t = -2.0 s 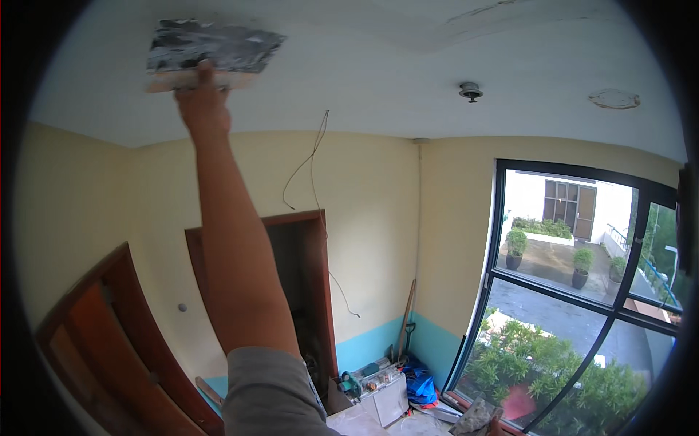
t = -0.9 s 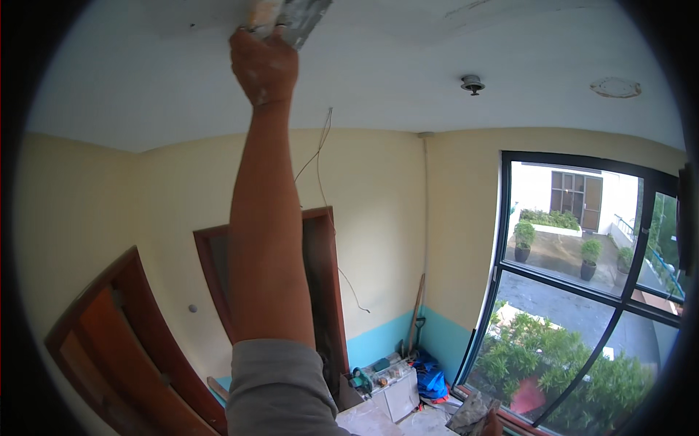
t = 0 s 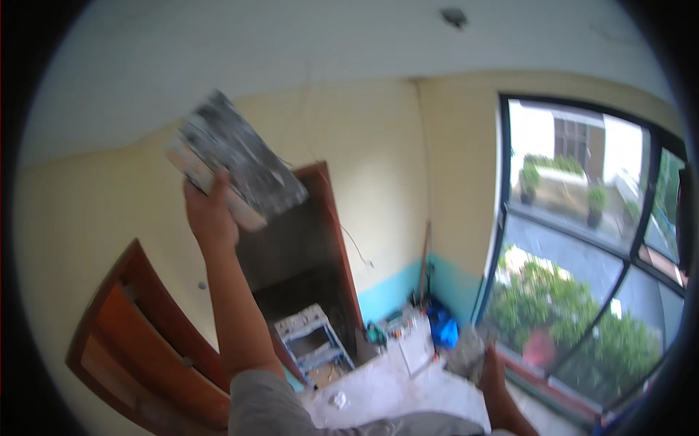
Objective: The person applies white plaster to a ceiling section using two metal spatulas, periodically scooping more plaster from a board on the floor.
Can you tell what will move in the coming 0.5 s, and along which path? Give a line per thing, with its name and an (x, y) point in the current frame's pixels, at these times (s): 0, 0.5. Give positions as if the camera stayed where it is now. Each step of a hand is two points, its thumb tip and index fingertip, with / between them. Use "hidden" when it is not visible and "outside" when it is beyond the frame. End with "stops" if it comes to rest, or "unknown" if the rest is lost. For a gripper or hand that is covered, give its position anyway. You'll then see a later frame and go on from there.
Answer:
wide metal spatula with pale wooden grip: (236, 161) (407, 329)
metal spatula loaded with plaster: (469, 354) (459, 328)
left hand: (225, 176)/(199, 169) (401, 330)/(392, 315)
right hand: (489, 346)/(477, 345) (477, 317)/(468, 316)

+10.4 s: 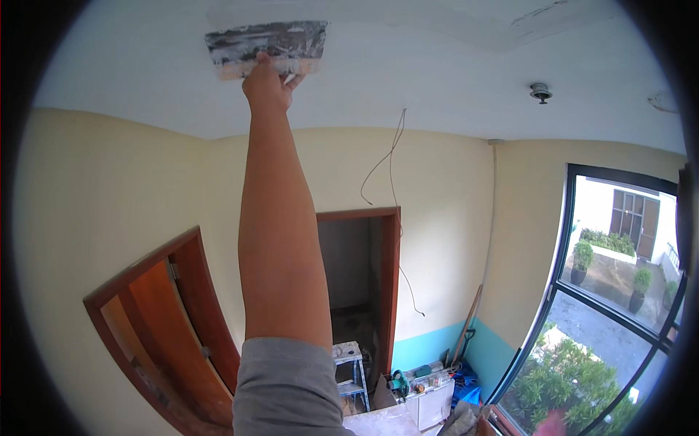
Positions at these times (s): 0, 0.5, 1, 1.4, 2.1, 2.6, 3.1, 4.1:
wide metal spatula with pale wooden grip: (268, 48) (276, 27) (299, 68) (348, 29) (347, 24) (245, 35) (179, 89) (470, 422)
metal spatula loaded with plaster: hidden hidden hidden (471, 426) hidden hidden hidden outside
left hand: (261, 55)/(270, 57) (270, 33)/(279, 35) (299, 73)/(304, 75) (348, 39)/(340, 52) (342, 37)/(308, 35) (241, 46)/(207, 59) (176, 94)/(166, 119) (477, 407)/(474, 416)

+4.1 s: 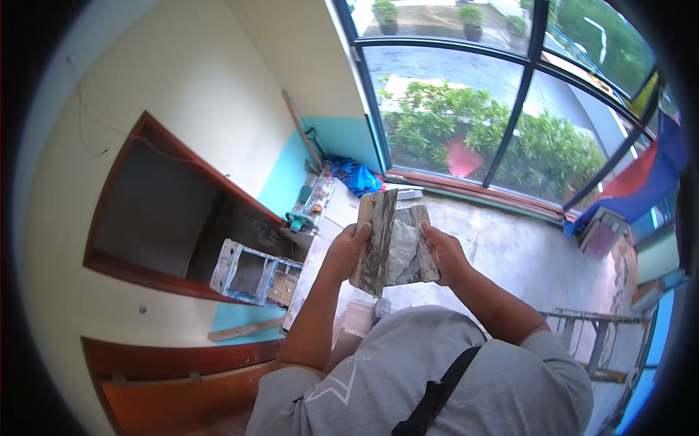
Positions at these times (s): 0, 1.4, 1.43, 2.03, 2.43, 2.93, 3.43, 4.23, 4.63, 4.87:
wide metal spatula with pale wooden grip: (375, 242) (393, 269) (393, 268) (406, 247) (399, 217) (387, 238) (369, 235) (364, 243) (340, 247) (327, 250)
metal spatula loaded with plaster: (412, 246) (447, 247) (448, 246) (446, 243) (428, 258) (423, 249) (417, 244) (412, 227) (395, 231) (383, 234)
left hand: (365, 225)/(372, 230) (381, 280)/(390, 279) (382, 279)/(392, 278) (396, 262)/(403, 261) (385, 229)/(385, 224) (384, 216)/(398, 217) (366, 219)/(368, 213) (354, 254)/(351, 244) (330, 248)/(322, 232) (321, 253)/(308, 243)
right hand: (425, 225)/(409, 233) (471, 245)/(463, 235) (470, 244)/(463, 234) (462, 249)/(459, 232) (445, 257)/(446, 250) (440, 239)/(423, 233) (443, 244)/(432, 234) (439, 224)/(430, 213) (412, 224)/(404, 214) (399, 227)/(390, 214)

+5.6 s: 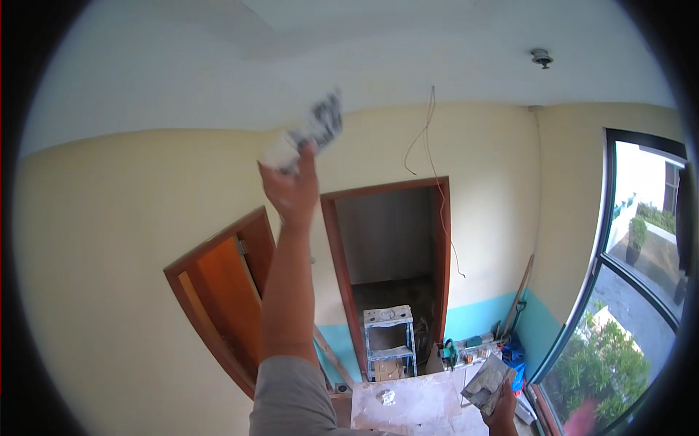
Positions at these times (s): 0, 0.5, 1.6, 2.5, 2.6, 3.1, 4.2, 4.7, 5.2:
wide metal spatula with pale wooden grip: (306, 136) (223, 46) (232, 33) (239, 59) (239, 53) (243, 71) (217, 41) (230, 33) (269, 55)
metal spatula loaded with plaster: (488, 384) (487, 378) (474, 387) (478, 393) (480, 390) (474, 384) (479, 399) (488, 399) (481, 393)
left hand: (313, 147)/(280, 143) (225, 51)/(199, 55) (213, 47)/(205, 36) (238, 68)/(208, 79) (239, 61)/(208, 73) (227, 78)/(213, 77) (217, 49)/(184, 60) (226, 44)/(189, 56) (257, 64)/(253, 53)
right hand: (509, 380)/(496, 373) (506, 376)/(498, 374) (493, 384)/(487, 387) (496, 390)/(489, 390) (498, 387)/(491, 387) (494, 382)/(486, 383) (502, 394)/(492, 392) (506, 399)/(498, 395) (501, 392)/(493, 390)

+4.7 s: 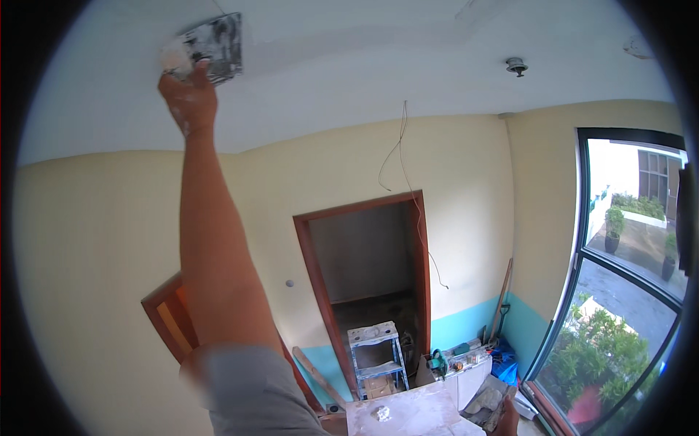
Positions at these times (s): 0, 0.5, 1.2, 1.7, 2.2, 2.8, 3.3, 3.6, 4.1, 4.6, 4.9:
wide metal spatula with pale wooden grip: (205, 51) (245, 75) outside (420, 375) (447, 411) (462, 390) (449, 388) (446, 380) (258, 213) (162, 28) (100, 82)
metal spatula loaded with plaster: (488, 403) (481, 398) (480, 409) (477, 413) (493, 410) (502, 398) (508, 385) (494, 382) (477, 398) (470, 401) (474, 408)
left hand: (201, 63)/(164, 75) (232, 85)/(229, 73) (145, 23)/(119, 18) (418, 358)/(412, 355) (451, 397)/(446, 396) (455, 409)/(453, 394) (447, 391)/(443, 377) (448, 384)/(442, 370) (263, 231)/(222, 217) (163, 34)/(130, 47) (105, 91)/(77, 118)
right hand: (507, 400)/(498, 397) (501, 395)/(492, 393) (498, 406)/(492, 405) (498, 401)/(481, 402) (512, 400)/(498, 401) (523, 392)/(512, 390) (523, 384)/(521, 377) (501, 388)/(502, 379) (499, 391)/(484, 386) (489, 396)/(480, 392) (487, 405)/(481, 399)

